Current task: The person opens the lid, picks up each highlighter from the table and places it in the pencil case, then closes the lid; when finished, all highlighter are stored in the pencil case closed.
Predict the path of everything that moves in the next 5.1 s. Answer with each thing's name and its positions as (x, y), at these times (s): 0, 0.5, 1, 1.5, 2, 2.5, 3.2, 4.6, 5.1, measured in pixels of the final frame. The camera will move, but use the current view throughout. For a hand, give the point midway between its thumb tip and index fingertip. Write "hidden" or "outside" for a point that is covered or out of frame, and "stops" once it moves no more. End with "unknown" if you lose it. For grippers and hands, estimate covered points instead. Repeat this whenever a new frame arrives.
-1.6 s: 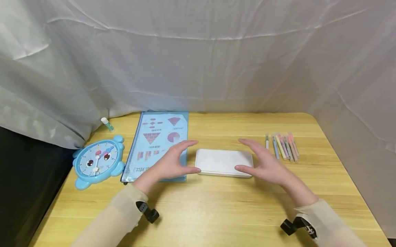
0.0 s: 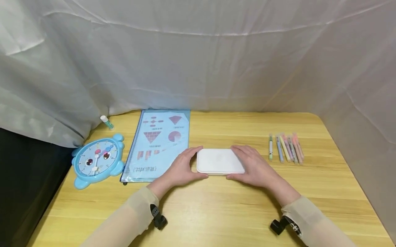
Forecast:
white plastic pencil case: (223, 161) (223, 161) (223, 161) (225, 161) (227, 157) (227, 154) (227, 152) stops
right hand: (230, 162) (231, 161) (231, 158) (236, 152) (243, 139) (248, 132) stops

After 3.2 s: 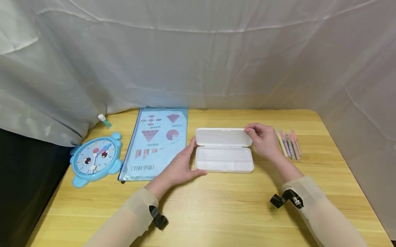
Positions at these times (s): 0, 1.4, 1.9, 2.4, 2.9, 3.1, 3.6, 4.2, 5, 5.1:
right hand: (245, 130) (246, 129) (246, 129) (246, 129) (245, 128) (247, 127) (264, 127) (275, 134) (273, 144) (273, 145)

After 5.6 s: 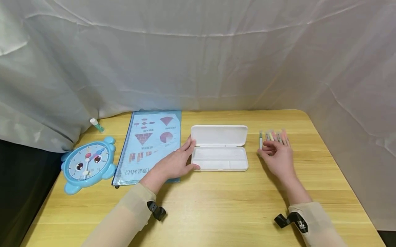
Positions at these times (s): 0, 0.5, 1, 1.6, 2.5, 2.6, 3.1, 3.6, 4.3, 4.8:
green and white highlighter: (260, 143) (259, 143) (257, 144) (261, 135) (230, 137) (226, 139) (216, 149) (213, 156) (216, 158) (216, 158)
right hand: (261, 147) (260, 150) (261, 150) (266, 142) (241, 142) (237, 143) (228, 151) (225, 154) (232, 151) (249, 146)

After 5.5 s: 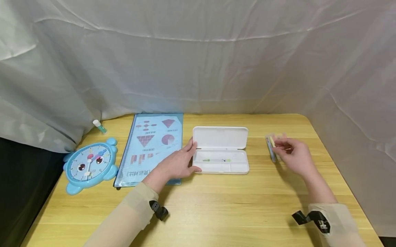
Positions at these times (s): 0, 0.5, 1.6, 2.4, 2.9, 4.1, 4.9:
blue highlighter: (271, 150) (271, 148) (263, 143) (258, 127) (242, 129) (215, 155) (216, 157)
right hand: (274, 146) (271, 153) (270, 151) (265, 136) (251, 138) (225, 155) (226, 156)

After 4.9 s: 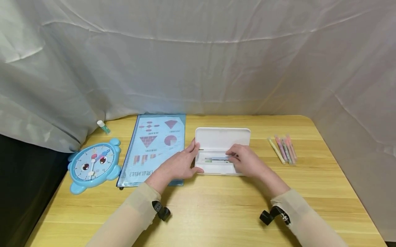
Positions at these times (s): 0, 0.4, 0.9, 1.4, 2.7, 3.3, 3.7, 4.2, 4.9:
yellow highlighter: (277, 151) (277, 151) (277, 151) (277, 151) (271, 147) (270, 139) (262, 136) (242, 142) (219, 152)
right hand: (228, 157) (240, 151) (263, 145) (280, 149) (278, 152) (278, 141) (270, 138) (249, 142) (229, 152)

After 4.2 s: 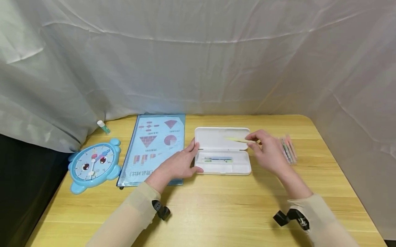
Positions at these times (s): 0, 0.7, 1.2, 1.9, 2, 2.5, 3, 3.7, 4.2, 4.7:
yellow highlighter: (241, 141) (219, 151) (215, 155) stops
purple highlighter with pink cap: (282, 150) (282, 150) (282, 150) (282, 150) (282, 150) (282, 150) (282, 150) (282, 150) (275, 150) (276, 142)
right hand: (249, 141) (229, 151) (225, 155) (234, 149) (239, 148) (267, 142) (283, 147) (282, 155) (281, 156) (282, 146)

